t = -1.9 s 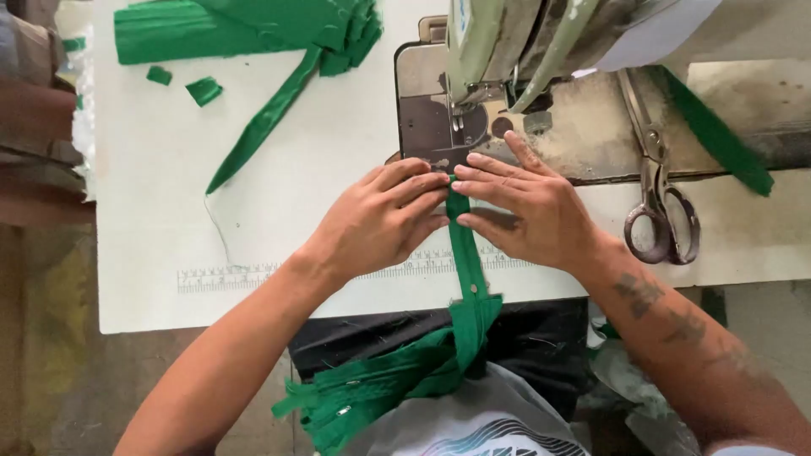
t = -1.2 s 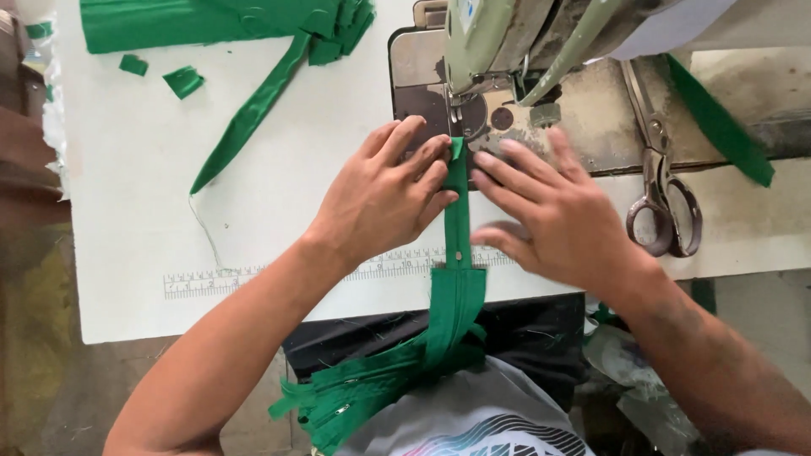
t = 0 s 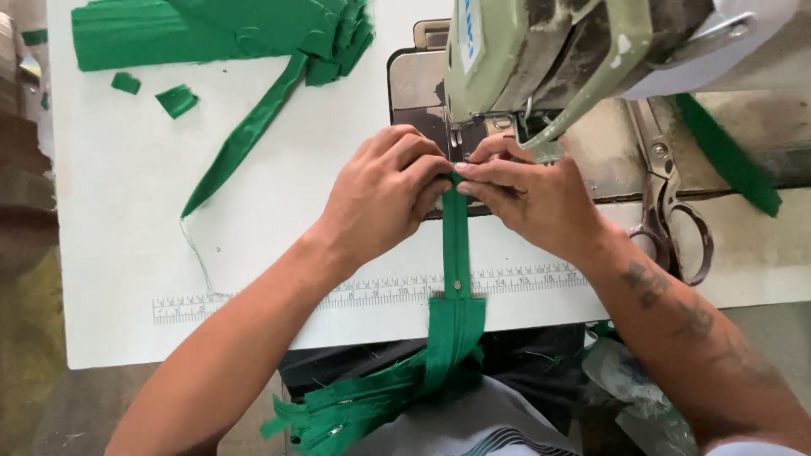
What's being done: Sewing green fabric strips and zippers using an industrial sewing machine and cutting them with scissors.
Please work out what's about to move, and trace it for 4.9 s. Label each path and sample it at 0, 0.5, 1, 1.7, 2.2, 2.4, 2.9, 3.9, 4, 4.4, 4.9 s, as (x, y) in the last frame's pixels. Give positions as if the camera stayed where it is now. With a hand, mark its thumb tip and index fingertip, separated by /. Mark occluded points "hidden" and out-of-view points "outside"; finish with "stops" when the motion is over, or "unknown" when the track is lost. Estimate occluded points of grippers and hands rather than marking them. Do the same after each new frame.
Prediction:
green zipper with fabric panel: (456, 310) (456, 307) (455, 309) (461, 314) (464, 316) (463, 315) (464, 316) (449, 322) (417, 306) (388, 312) (268, 231)
left hand: (447, 180)/(449, 170) (446, 181)/(450, 175) (448, 175)/(450, 174) (444, 179)/(459, 172) (449, 187)/(456, 180) (448, 188)/(455, 179) (440, 189)/(454, 177) (462, 254)/(453, 195) (444, 230)/(457, 176) (408, 196)/(435, 159) (418, 228)/(437, 203)
right hand: (470, 186)/(469, 179) (471, 186)/(469, 178) (471, 182)/(466, 175) (469, 181)/(468, 182) (475, 192)/(471, 191) (475, 188)/(471, 189) (472, 188)/(471, 188) (497, 214)/(468, 192) (495, 221)/(469, 190) (466, 235)/(464, 194) (452, 252)/(464, 198)

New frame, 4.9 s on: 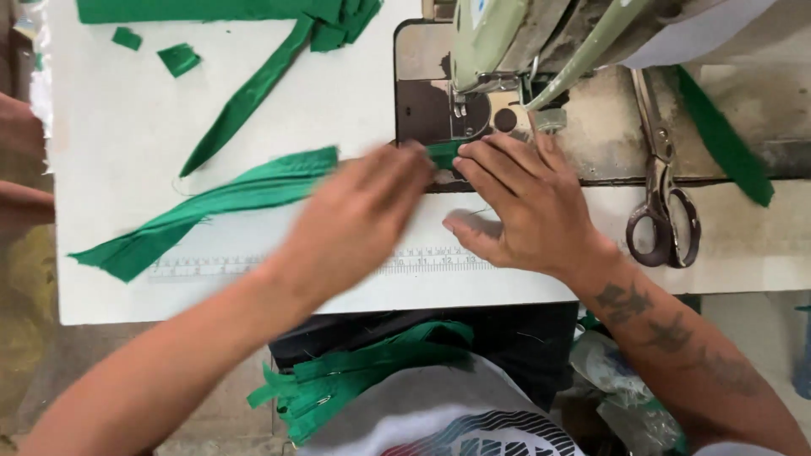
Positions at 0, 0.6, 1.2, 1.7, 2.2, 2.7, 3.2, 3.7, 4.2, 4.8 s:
green zipper with fabric panel: (260, 185) (266, 146) (265, 146) (264, 146) (264, 147) (265, 146) (271, 128) stops
left hand: (412, 193)/(432, 167) (434, 212)/(446, 164) (443, 223)/(448, 158) (433, 216)/(440, 161) (438, 220)/(445, 160) (440, 225)/(451, 159) (442, 187)/(450, 129) (444, 183)/(445, 117) (448, 186)/(448, 121) (447, 197)/(451, 126)
right hand: (444, 217)/(459, 164) (449, 218)/(453, 156) (485, 162)/(486, 129) (465, 183)/(455, 156) (464, 189)/(453, 157) (470, 197)/(459, 165) (467, 168)/(461, 133) (463, 164)/(463, 119) stops

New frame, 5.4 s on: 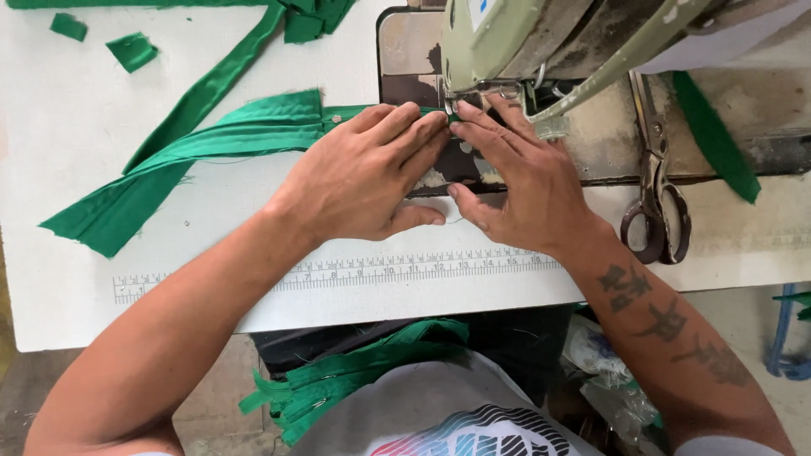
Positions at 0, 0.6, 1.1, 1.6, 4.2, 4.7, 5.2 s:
green zipper with fabric panel: (248, 132) (248, 131) (245, 133) (239, 136) (201, 132) (206, 83) (175, 206)
left hand: (449, 222)/(445, 129) (445, 204)/(443, 125) (442, 210)/(440, 127) (442, 204)/(440, 122) (419, 62)/(445, 43) outside (389, 230)/(394, 235)
right hand: (452, 189)/(454, 125) (454, 183)/(455, 122) (511, 102)/(502, 96) (546, 123)/(562, 98) unknown

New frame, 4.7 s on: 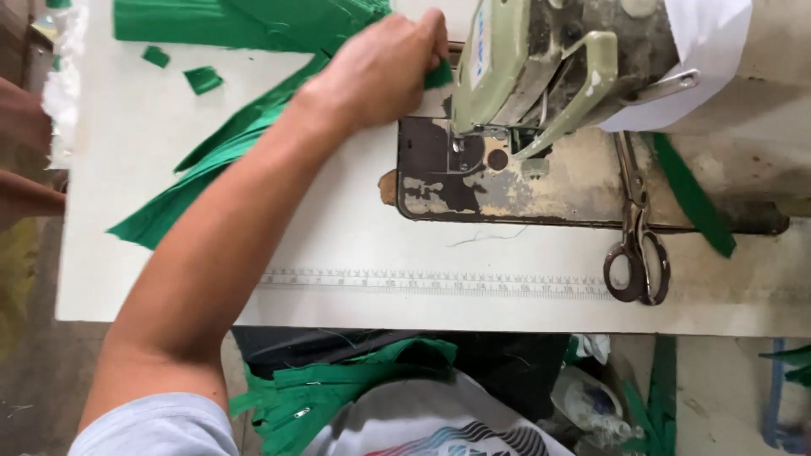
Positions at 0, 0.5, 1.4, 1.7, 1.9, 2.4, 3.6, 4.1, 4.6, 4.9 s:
green zipper with fabric panel: (260, 120) (223, 212) (216, 241) (208, 256) (212, 263) (221, 263) (647, 432) outside hidden hidden
second green zipper with fabric panel: hidden hidden hidden hidden hidden hidden hidden hidden (388, 384) (374, 404)
large metal scissors: (635, 213) (635, 213) (534, 276) (526, 290) (551, 302) (523, 316) (638, 241) stops
left hand: (398, 69)/(435, 56) (397, 252)/(401, 255) (388, 298)/(382, 287) (389, 294)/(384, 292) (396, 294)/(390, 292) (403, 293)/(393, 291) (497, 430)/(479, 436) (378, 400)/(369, 370) (361, 403)/(356, 383) (354, 406)/(355, 406)

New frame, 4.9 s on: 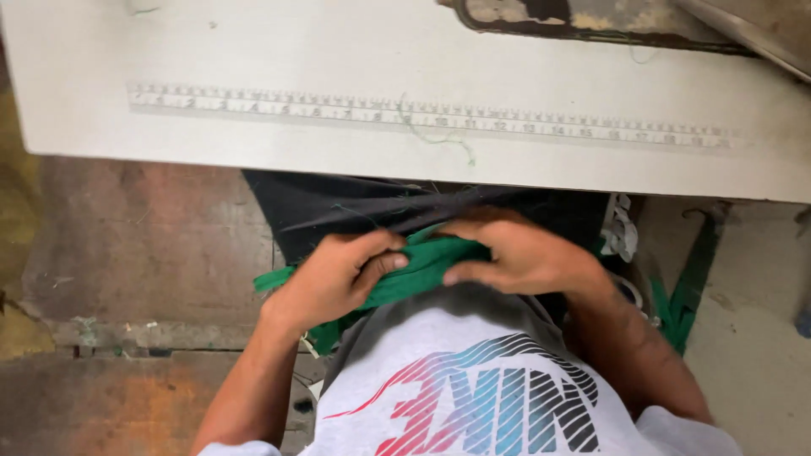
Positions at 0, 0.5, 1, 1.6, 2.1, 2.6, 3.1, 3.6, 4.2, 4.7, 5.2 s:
second green zipper with fabric panel: (418, 263) (236, 48) (400, 96) (326, 72) (318, 72) (295, 70) (287, 80) (285, 86) outside outside outside
narrow green fabric strip: outside outside outside outside outside (466, 79) (508, 86) (510, 93) outside outside outside
left hand: (403, 260)/(404, 260) (319, 153)/(307, 182) (380, 146)/(355, 53) (307, 123)/(252, 6) outside (520, 59)/(520, 70) (494, 89)/(519, 69) (474, 98)/(508, 84) outside outside outside
right hand: (449, 276)/(432, 232) (583, 187)/(575, 156) (501, 150)/(509, 79) (496, 203)/(569, 55) (624, 104)/(697, 38) (539, 116)/(555, 78) (539, 115)/(549, 72) outside outside (563, 27)/outside (557, 26)/outside

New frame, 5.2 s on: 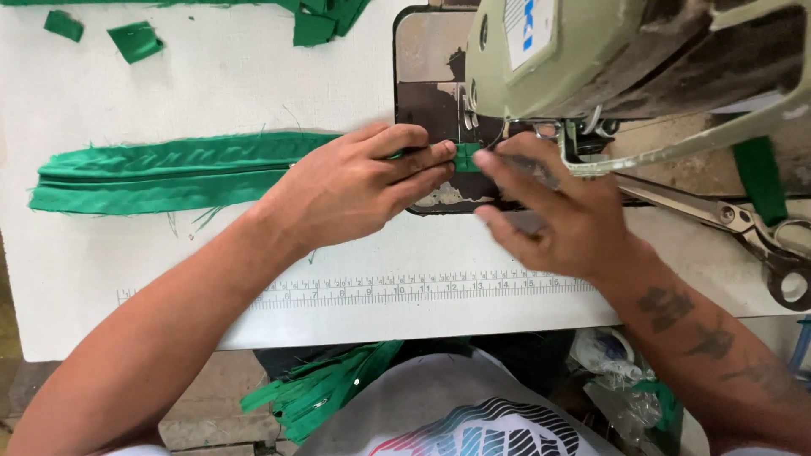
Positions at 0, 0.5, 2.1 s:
second green zipper with fabric panel: (247, 168) (251, 168) (256, 142)
narrow green fabric strip: (464, 157) (462, 159) (475, 131)
left hand: (423, 180)/(447, 165) (424, 185)/(443, 168) (430, 157)/(450, 139)
right hand: (478, 210)/(481, 161) (463, 225)/(463, 175) (484, 199)/(491, 149)

